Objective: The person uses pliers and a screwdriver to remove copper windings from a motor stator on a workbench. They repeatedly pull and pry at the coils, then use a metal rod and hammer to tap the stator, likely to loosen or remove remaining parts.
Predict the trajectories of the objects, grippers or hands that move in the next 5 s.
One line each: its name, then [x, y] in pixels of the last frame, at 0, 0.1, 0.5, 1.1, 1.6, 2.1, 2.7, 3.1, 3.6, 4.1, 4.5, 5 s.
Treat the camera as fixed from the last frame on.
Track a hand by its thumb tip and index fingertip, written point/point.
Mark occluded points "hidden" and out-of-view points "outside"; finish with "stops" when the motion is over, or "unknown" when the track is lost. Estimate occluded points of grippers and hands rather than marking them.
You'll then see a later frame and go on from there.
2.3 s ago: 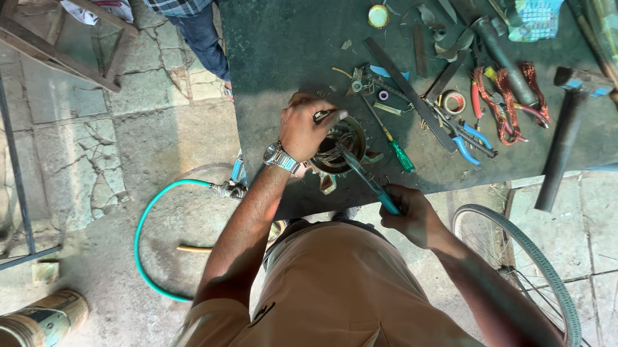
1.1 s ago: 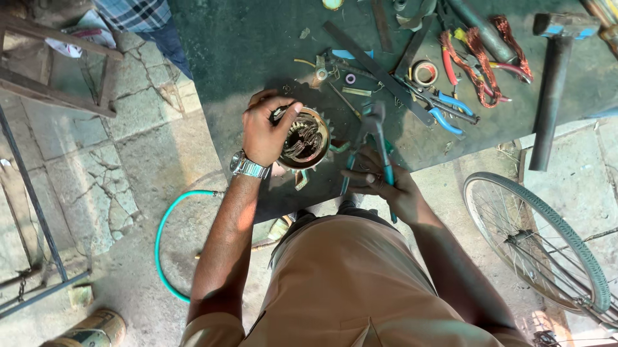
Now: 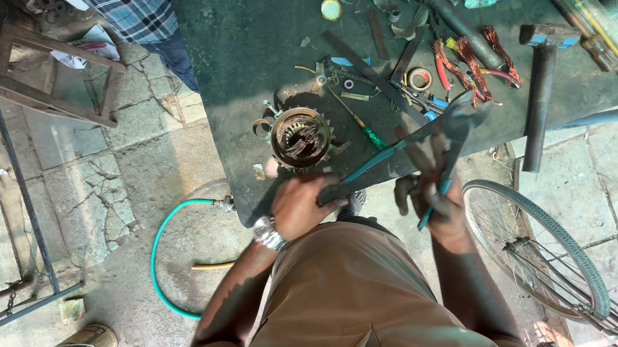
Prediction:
large teal-handled pliers: [435, 140] [454, 135] [391, 144] hidden hidden [362, 138] stops
green-handled screwdriver: [361, 123] [361, 123] [361, 123] [361, 123] [361, 123] [361, 123] [361, 123] [361, 123] [397, 111] [366, 152] [363, 142] [369, 147]
round motor stator with copper windings: [300, 138] [300, 138] [307, 133] [307, 135] [311, 136] [310, 136] [307, 126] [305, 132] [309, 132] [311, 131] stops
left hand: [344, 196]/[338, 177] [329, 181]/[318, 159] [315, 144]/[304, 110] [286, 144]/[285, 139] [281, 136]/[286, 134] [296, 137]/[286, 133] [314, 149]/[314, 94] [313, 149]/[321, 93] [318, 152]/[313, 95] stops
right hand: [429, 185]/[433, 132] [445, 178]/[457, 124] [387, 164]/[392, 137] [328, 154]/[312, 118] [307, 136]/[322, 129] [319, 113]/[326, 114] [420, 96]/[420, 93] [403, 133]/[401, 126] [415, 123]/[423, 109] [389, 162]/[402, 147] [371, 148]/[393, 135] [398, 155]/[406, 148]

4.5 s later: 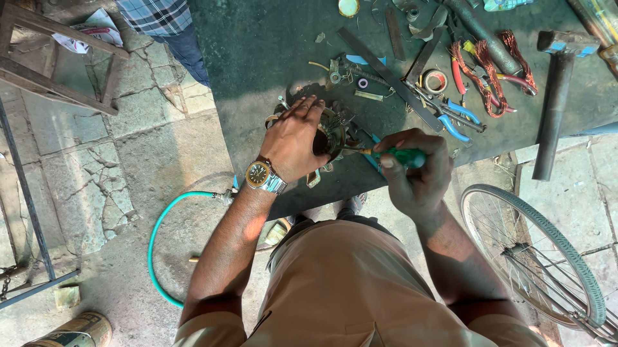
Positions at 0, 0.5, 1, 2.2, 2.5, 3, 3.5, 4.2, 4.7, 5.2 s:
green-handled screwdriver: [372, 151] [378, 156] [386, 167] [391, 170] [372, 171] [367, 180] [340, 137] [394, 131] [395, 110] [395, 110]
left hand: [325, 157]/[317, 101] [324, 159]/[321, 102] [320, 155]/[314, 100] [318, 151]/[331, 90] [322, 151]/[331, 92] [318, 152]/[334, 87] [325, 148]/[319, 97] [321, 143]/[319, 97] [324, 140]/[324, 130] [324, 140]/[323, 133]
right hand: [380, 156]/[403, 144] [407, 164]/[415, 157] [408, 183]/[416, 174] [425, 189]/[432, 175] [390, 185]/[408, 182] [378, 199]/[394, 198] [326, 131]/[332, 121] [414, 107]/[420, 96] [409, 147]/[399, 140] [373, 166]/[381, 136]

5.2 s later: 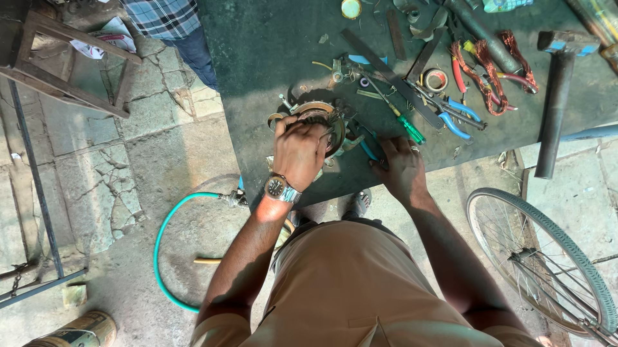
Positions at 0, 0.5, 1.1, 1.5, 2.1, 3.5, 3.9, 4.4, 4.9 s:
large teal-handled pliers: [368, 141] [387, 143] [417, 151] [350, 168] [336, 159] [356, 168] [362, 170] stops
left hand: [324, 137]/[323, 131] [319, 149]/[314, 141] [320, 150]/[310, 140] [320, 149]/[312, 144] [322, 149]/[306, 150] [313, 143]/[298, 147] [314, 143]/[299, 148] [313, 143]/[303, 144] [317, 143]/[301, 149]
right hand: [372, 165]/[379, 136] [394, 153]/[392, 164] [443, 170]/[448, 152] [394, 169]/[390, 152] [365, 139]/[364, 128] [378, 220]/[385, 192] [393, 218]/[397, 207] [386, 223]/[383, 216] [376, 220]/[391, 196]

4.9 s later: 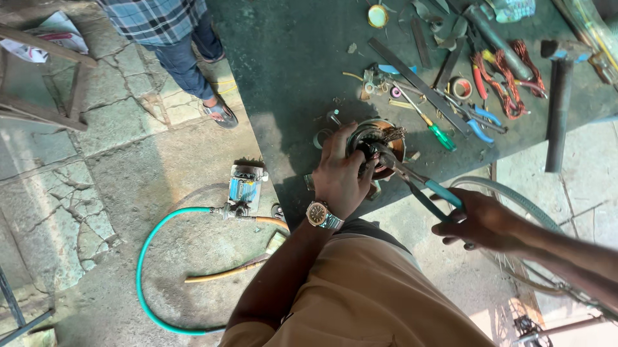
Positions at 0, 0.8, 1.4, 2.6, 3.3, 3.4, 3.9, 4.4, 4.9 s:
large teal-handled pliers: [419, 185] [406, 187] [451, 187] [478, 181] [428, 194] [417, 188] [407, 182] [406, 178] [418, 181]
left hand: [374, 160]/[357, 167] [368, 161]/[358, 160] [374, 166]/[365, 162] [377, 164]/[362, 164] [369, 163]/[369, 148] [371, 162]/[369, 147] [372, 160]/[365, 152] [367, 165]/[362, 157] [371, 163]/[370, 152]
right hand: [430, 229]/[433, 202] [415, 229]/[434, 235] [472, 224]/[483, 203] [457, 163]/[462, 160] [436, 223]/[430, 175] [424, 222]/[413, 180] [421, 223]/[407, 198] [428, 217]/[415, 183] [432, 214]/[407, 197]

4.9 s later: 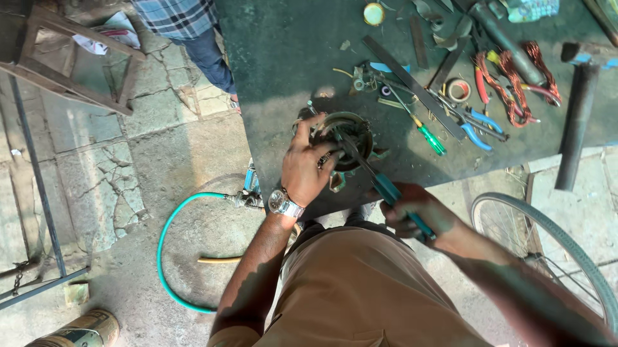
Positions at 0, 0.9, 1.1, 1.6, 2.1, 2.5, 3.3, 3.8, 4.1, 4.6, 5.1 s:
large teal-handled pliers: [377, 180] [382, 185] [379, 180] [390, 184] [423, 157] [414, 148] [403, 131] stops
left hand: [337, 159]/[336, 148] [334, 156]/[331, 146] [334, 160]/[333, 147] [336, 154]/[333, 145] [349, 179]/[334, 147] [331, 192]/[339, 141] [329, 195]/[340, 157] [333, 191]/[343, 155] [334, 188]/[343, 154] [336, 178]/[331, 166] [348, 165]/[338, 101]
right hand: [393, 218]/[374, 199] [396, 208]/[385, 195] [390, 217]/[379, 184] [374, 220]/[370, 189] [402, 168]/[397, 162] [399, 157]/[403, 151] [349, 148]/[350, 102] [346, 136]/[350, 110] [350, 132]/[355, 106] [355, 127]/[356, 108] [414, 141]/[421, 123]

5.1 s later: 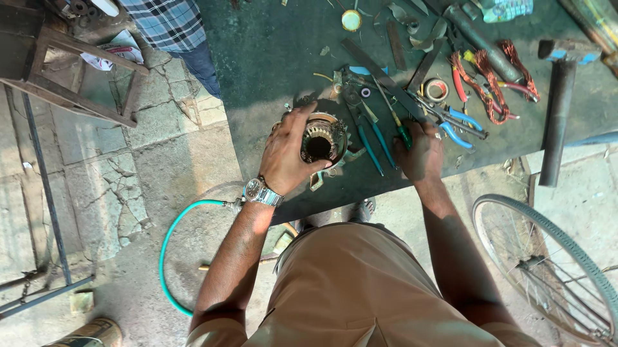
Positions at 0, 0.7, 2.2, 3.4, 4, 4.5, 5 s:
green-handled screwdriver: [397, 120] [424, 152] [357, 156] [365, 169] [388, 180] [387, 172] [387, 177]
left hand: [329, 165]/[312, 101] [327, 164]/[323, 104] [329, 169]/[331, 114] [329, 166]/[331, 113] [331, 167]/[332, 111] stops
right hand: [399, 139]/[406, 121] [454, 154]/[481, 142] [374, 154]/[389, 142] [380, 179]/[397, 179] [410, 205]/[432, 205] [397, 180]/[417, 179] [402, 193]/[418, 194]

